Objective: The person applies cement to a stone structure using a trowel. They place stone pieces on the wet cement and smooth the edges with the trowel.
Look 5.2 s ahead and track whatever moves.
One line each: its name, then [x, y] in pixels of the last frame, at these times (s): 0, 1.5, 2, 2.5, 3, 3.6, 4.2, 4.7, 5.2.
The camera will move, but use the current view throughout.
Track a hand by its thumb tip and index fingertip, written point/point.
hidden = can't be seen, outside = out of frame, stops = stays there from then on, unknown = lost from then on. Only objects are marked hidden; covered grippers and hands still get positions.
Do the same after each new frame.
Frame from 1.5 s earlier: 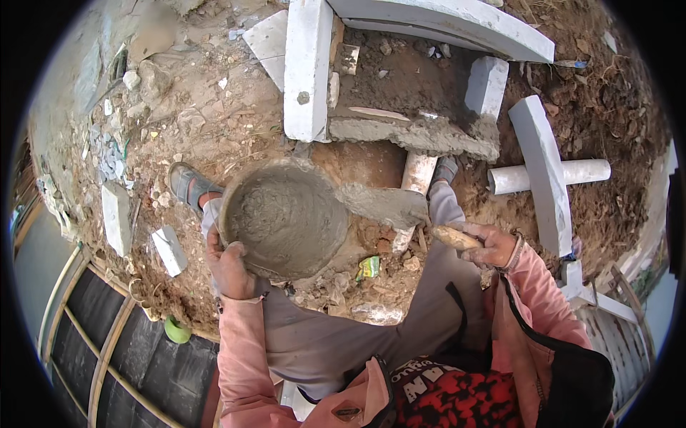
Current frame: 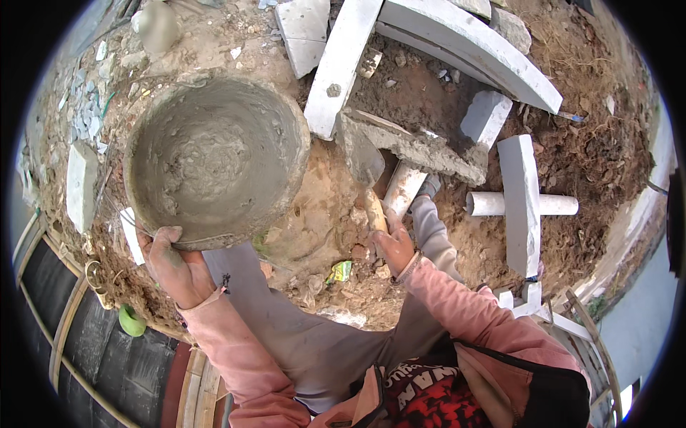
round mortar bucket: [218, 163] [399, 195] [378, 201] [373, 182] [376, 181] [376, 179] [375, 177] [371, 187] [371, 187]
wooden-handled trowel: [367, 177] [441, 223] [386, 209] [472, 202] [530, 123] [536, 133] [395, 181] [389, 189] [389, 189]
long white block with chipped edge: [521, 205] [521, 205] [521, 205] [521, 205] [521, 205] [521, 205] [521, 205] [510, 186] [483, 201]
left hand: [172, 232]/[144, 203] [353, 222]/[341, 188] [346, 203]/[350, 180] [349, 186]/[358, 171] [356, 174]/[366, 158] [358, 167]/[364, 153] [356, 170]/[355, 153] [346, 199]/[346, 185] [481, 240]/[505, 226]
right hand: [372, 230]/[377, 201] [482, 266]/[473, 240] [411, 229]/[411, 212] [506, 235]/[497, 217] [550, 137]/[545, 124] [560, 154]/[553, 142] [423, 200]/[430, 184] [515, 211]/[533, 194] [505, 248]/[523, 223]

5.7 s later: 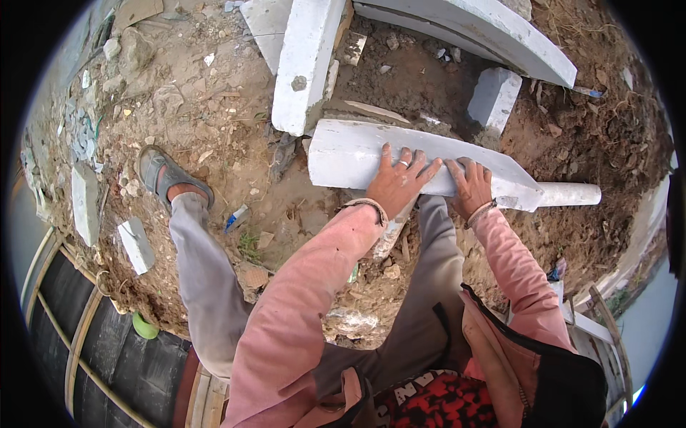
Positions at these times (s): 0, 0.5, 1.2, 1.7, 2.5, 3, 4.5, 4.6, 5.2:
long white block with chipped edge: [418, 163] [415, 155] [423, 154] [423, 156] [413, 156] [404, 156] [293, 119] stops
left hand: [415, 179]/[440, 157] [408, 162]/[430, 147] [383, 156]/[417, 142] [379, 155]/[405, 141] [403, 163]/[417, 130] [296, 104]/[277, 96] [308, 101]/[283, 106] stops
right hand: [456, 195]/[448, 161] [446, 186]/[438, 152] [432, 176]/[433, 144] [515, 180]/[509, 185] [521, 173]/[534, 174] [386, 170]/[378, 129] [219, 77]/[197, 51] [218, 79]/[196, 55] [283, 90]/[271, 61]

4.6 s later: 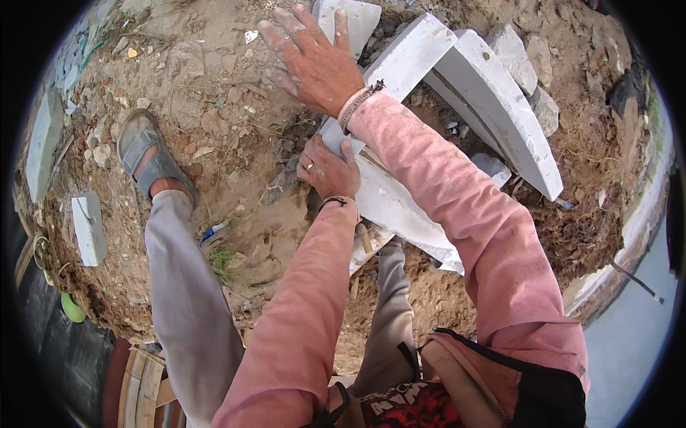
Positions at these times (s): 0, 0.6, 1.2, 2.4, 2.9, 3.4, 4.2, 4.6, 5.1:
long white block with mortar spot: [502, 109] [502, 109] [502, 109] [502, 109] [502, 109] [508, 114] [529, 192] [513, 225] [499, 220]
left hand: [347, 142]/[318, 135] [343, 141]/[317, 133] [337, 136]/[307, 135] [321, 136]/[294, 135] [333, 136]/[298, 132] [345, 139]/[308, 134] [346, 134]/[309, 132] [339, 130]/[300, 128] [335, 133]/[299, 128]
right hand: [280, 77]/[275, 32] [339, 126]/[346, 90] [478, 258]/[483, 259] [474, 260]/[476, 260] [481, 251]/[496, 254] [508, 126]/[527, 93] [538, 227]/[558, 206] [522, 247]/[534, 229] [518, 243]/[528, 229]

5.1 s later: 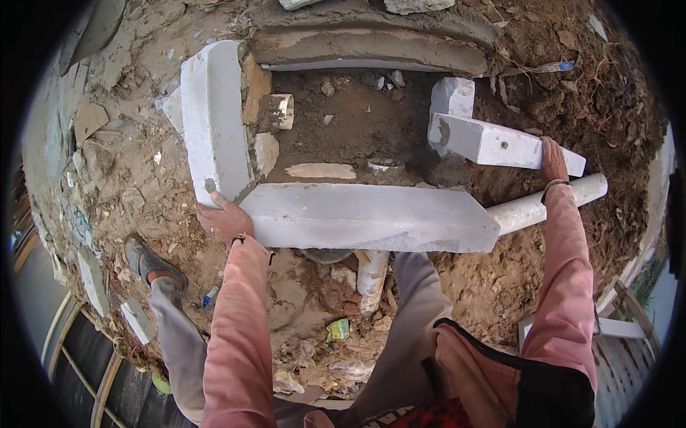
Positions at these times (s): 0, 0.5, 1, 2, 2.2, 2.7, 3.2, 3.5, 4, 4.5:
round mortar bucket: [327, 256] [327, 256] [321, 275] [304, 334] [287, 342] [182, 309] [119, 265] [129, 269] stops
wooden-handled trowel: [360, 256] [360, 256] [370, 283] [393, 353] [443, 344] [361, 331] [328, 56] [317, 37] [312, 41] [317, 49]
left hand: [214, 194]/[197, 206] [232, 246]/[224, 247] [318, 242]/[315, 234] [276, 341]/[273, 320] [264, 355]/[257, 331] [184, 324]/[168, 296] [144, 312]/[139, 299] [137, 324]/[137, 304] stops
right hand: [546, 159]/[543, 134] [385, 298]/[381, 279] [349, 265]/[354, 247] [455, 356]/[444, 344] [501, 349]/[494, 335] [445, 361]/[435, 326] [375, 103]/[365, 73] [352, 69]/[337, 43] [345, 72]/[333, 51] [349, 76]/[334, 51]

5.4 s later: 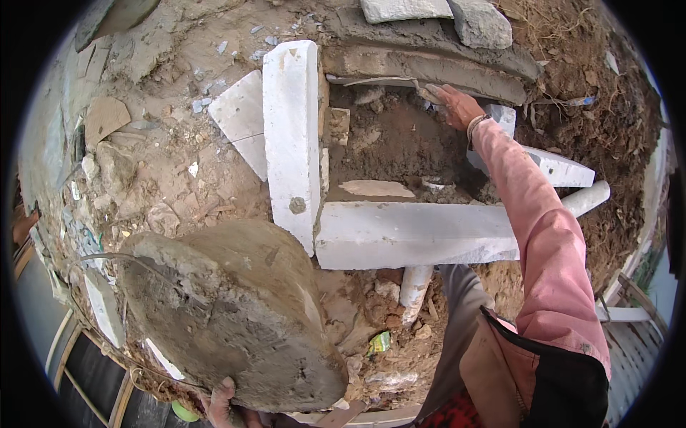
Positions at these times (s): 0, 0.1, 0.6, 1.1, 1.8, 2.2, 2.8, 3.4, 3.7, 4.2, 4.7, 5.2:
round mortar bucket: [230, 318] [232, 314] [235, 311] [245, 312] [240, 311] [247, 299] [251, 295] [242, 301] [249, 297] [239, 305] [246, 303] [247, 306]
wooden-handled trowel: [397, 82] [397, 52] [362, 91] [450, 96] [392, 85] [431, 91] [456, 98] [515, 115] [520, 105] [496, 112] [510, 106] [462, 104]
left hand: [227, 383]/[218, 353] [229, 382]/[220, 352] [230, 387]/[220, 353] [241, 386]/[223, 349] [238, 390]/[220, 354] [248, 381]/[228, 344] [248, 376]/[231, 342] [240, 371]/[229, 342] [239, 368]/[242, 347] [228, 374]/[226, 349] [246, 382]/[234, 347] [240, 382]/[231, 352]
right hand: [441, 102]/[428, 79] [435, 94]/[423, 70] [375, 104]/[372, 108] [464, 123]/[456, 120] [424, 96]/[421, 102] [453, 126]/[458, 114] [471, 131]/[478, 125] [491, 120]/[498, 130] [490, 120]/[504, 122] [477, 141]/[496, 134] [476, 135]/[492, 130] [450, 145]/[467, 128]

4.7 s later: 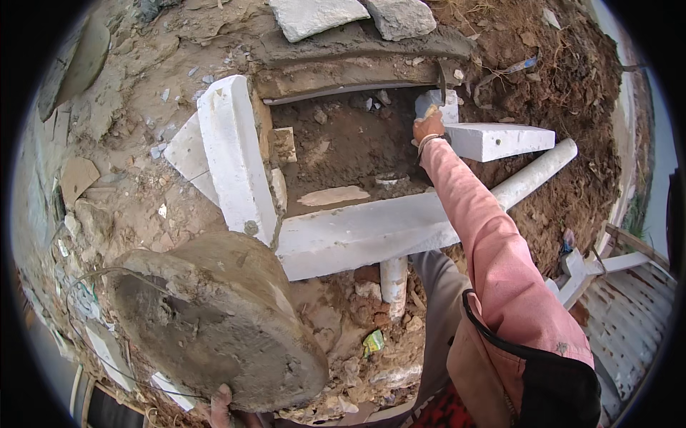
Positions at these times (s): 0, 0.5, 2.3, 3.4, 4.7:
round mortar bucket: [217, 322] [218, 325] [213, 329] [227, 325] [232, 329]
wooden-handled trowel: [443, 90] [392, 100] [358, 86] [344, 68] [346, 75]
right hand: [413, 127]/[429, 118] [388, 143]/[402, 122] [387, 122]/[389, 101] [384, 99]/[372, 80] [384, 99]/[373, 79]

